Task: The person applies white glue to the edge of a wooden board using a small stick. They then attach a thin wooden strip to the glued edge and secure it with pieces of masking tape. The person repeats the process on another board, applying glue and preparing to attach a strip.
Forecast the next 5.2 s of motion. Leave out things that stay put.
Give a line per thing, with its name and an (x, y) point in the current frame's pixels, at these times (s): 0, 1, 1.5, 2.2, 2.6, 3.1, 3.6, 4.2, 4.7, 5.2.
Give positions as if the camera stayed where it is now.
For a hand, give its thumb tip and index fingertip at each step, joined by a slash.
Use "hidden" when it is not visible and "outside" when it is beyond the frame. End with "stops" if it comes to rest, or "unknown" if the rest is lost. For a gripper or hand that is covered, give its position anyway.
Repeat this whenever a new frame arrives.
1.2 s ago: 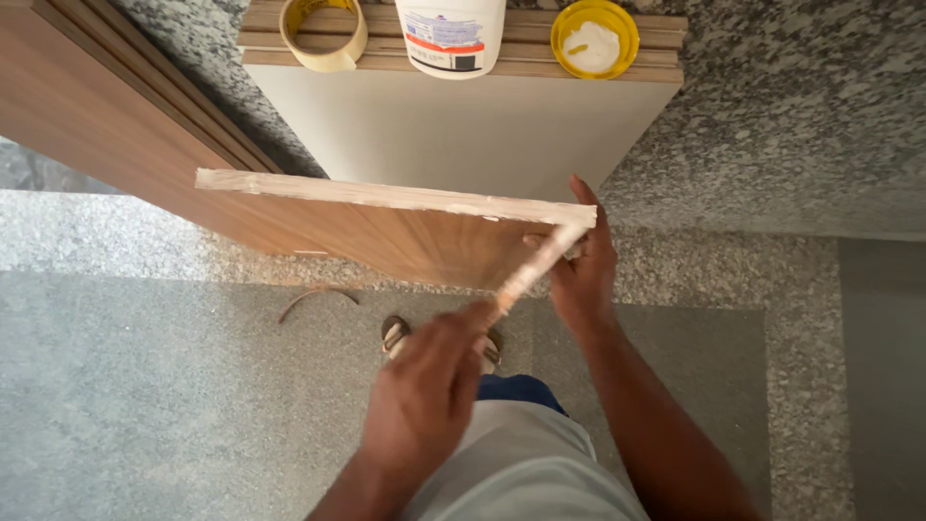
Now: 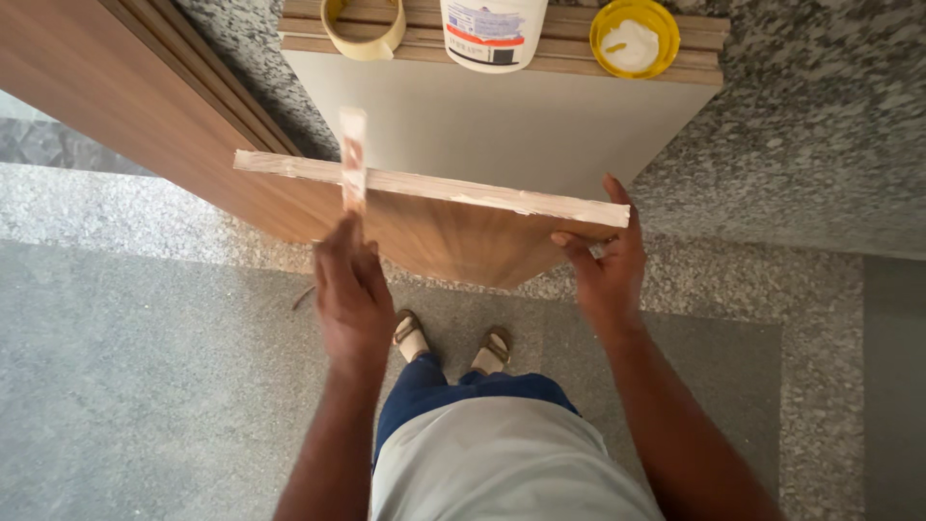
small flat glue stick: (353, 174) (353, 250) (431, 237) (341, 233) (214, 209) (186, 177) (302, 174) (331, 208) (314, 187) (551, 245)
left hand: (365, 244)/(348, 220) (336, 318)/(321, 286) (395, 317)/(402, 303) (321, 305)/(315, 286) (210, 280)/(203, 259) (178, 252)/(178, 236) (296, 255)/(287, 231) (323, 287)/(322, 262) (291, 257)/(293, 227) (488, 312)/(494, 280)
right hand: (555, 235)/(606, 180) (561, 231)/(610, 176) (560, 234)/(611, 179) (562, 234)/(611, 179) (562, 233)/(612, 179) (563, 232)/(613, 177) (564, 229)/(614, 176) (563, 230)/(613, 175) (563, 233)/(612, 176) (572, 227)/(614, 175)

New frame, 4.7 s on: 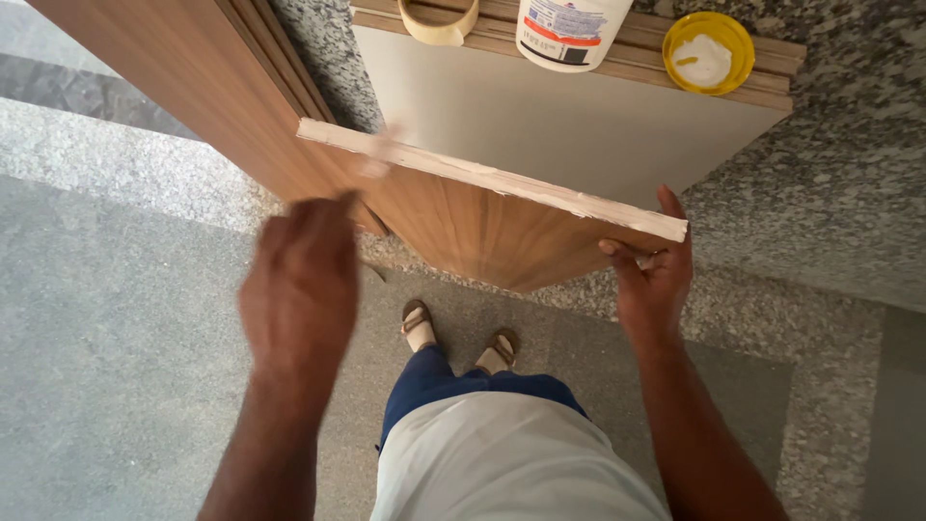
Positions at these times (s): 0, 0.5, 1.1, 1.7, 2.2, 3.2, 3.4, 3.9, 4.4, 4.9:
small flat glue stick: (373, 165) (600, 251) (458, 210) (551, 235) (657, 260) (709, 274) (486, 188) (499, 228) (395, 157) (645, 253)
left hand: (341, 230)/(347, 201) (528, 310)/(539, 279) (437, 294)/(441, 263) (490, 322)/(501, 290) (582, 335)/(579, 287) (614, 347)/(630, 306) (474, 293)/(472, 263) (471, 315)/(472, 282) (375, 225)/(373, 191) (543, 314)/(559, 280)

